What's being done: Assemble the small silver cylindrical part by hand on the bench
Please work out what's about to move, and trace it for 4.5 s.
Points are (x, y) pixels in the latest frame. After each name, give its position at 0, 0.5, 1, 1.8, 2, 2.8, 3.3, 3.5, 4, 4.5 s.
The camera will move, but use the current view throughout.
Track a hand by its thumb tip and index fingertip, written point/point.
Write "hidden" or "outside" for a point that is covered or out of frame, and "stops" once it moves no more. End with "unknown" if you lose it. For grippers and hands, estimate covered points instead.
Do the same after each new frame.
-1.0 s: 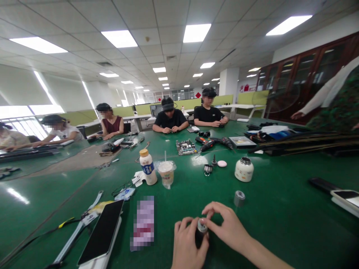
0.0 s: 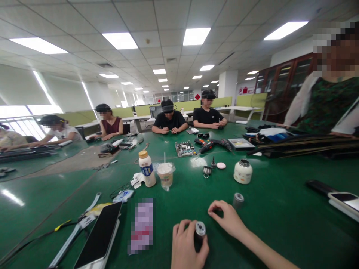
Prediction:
right hand: (210, 211)/(209, 213) (203, 225)/(203, 229) (202, 225)/(203, 231) (202, 224)/(199, 206) (210, 203)/(212, 181) (208, 207)/(207, 207) (203, 224)/(202, 224) (203, 226)/(202, 229) (206, 209)/(203, 198) (205, 217)/(199, 202)

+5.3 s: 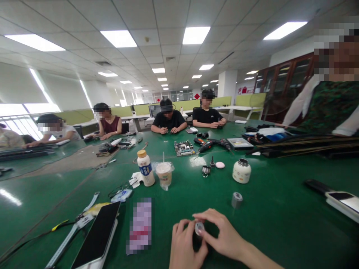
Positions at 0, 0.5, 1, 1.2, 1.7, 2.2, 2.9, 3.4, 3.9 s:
right hand: (202, 231)/(193, 221) (203, 213)/(202, 208) (205, 215)/(204, 211) (201, 221)/(201, 216) (201, 226)/(198, 227) (202, 228)/(197, 222) (207, 213)/(207, 214) (202, 216)/(202, 217) (201, 226)/(199, 230)

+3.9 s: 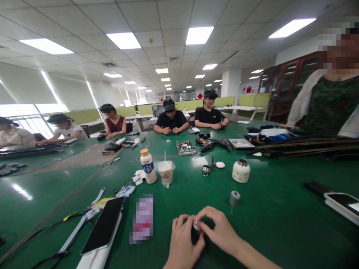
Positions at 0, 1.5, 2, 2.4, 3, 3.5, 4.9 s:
left hand: (197, 233)/(200, 222) (187, 216)/(187, 212) (196, 225)/(198, 222) (195, 225)/(199, 223) (197, 228)/(203, 218) (197, 225)/(200, 221) (198, 228)/(201, 226)
right hand: (199, 221)/(196, 224) (198, 239)/(194, 224) (198, 238)/(196, 229) (198, 237)/(196, 228) (198, 236)/(196, 229) stops

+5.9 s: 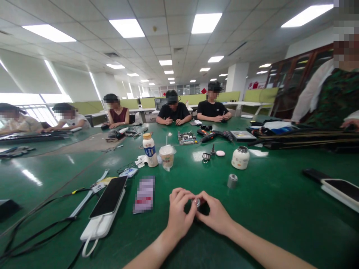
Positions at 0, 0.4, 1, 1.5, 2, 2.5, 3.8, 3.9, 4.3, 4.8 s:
left hand: (195, 200)/(198, 199) (195, 200)/(196, 191) (185, 193)/(183, 185) (193, 196)/(187, 189) (194, 200)/(193, 186) (195, 199)/(193, 185) (197, 199)/(195, 188) stops

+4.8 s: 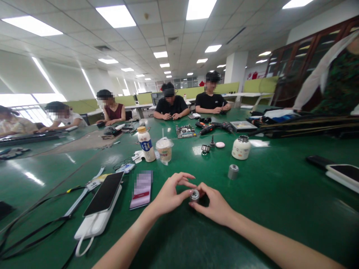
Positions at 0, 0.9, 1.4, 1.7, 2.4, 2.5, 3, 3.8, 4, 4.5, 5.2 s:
left hand: (194, 192)/(195, 179) (185, 190)/(185, 181) (195, 192)/(194, 181) (194, 194)/(197, 179) (184, 186)/(182, 179) (184, 189)/(183, 180) (197, 193)/(194, 183) (193, 186)/(190, 176) (184, 187)/(183, 177) (196, 192)/(193, 177) (195, 194)/(197, 179)

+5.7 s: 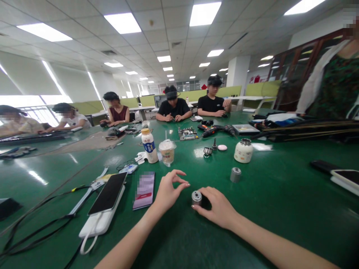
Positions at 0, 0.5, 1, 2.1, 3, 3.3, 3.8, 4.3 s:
left hand: (190, 185)/(186, 178) (190, 188)/(187, 179) (194, 196)/(200, 182) (190, 189)/(188, 179) (197, 195)/(199, 186) (192, 186)/(190, 178) (185, 192)/(183, 180) (199, 194)/(195, 183)

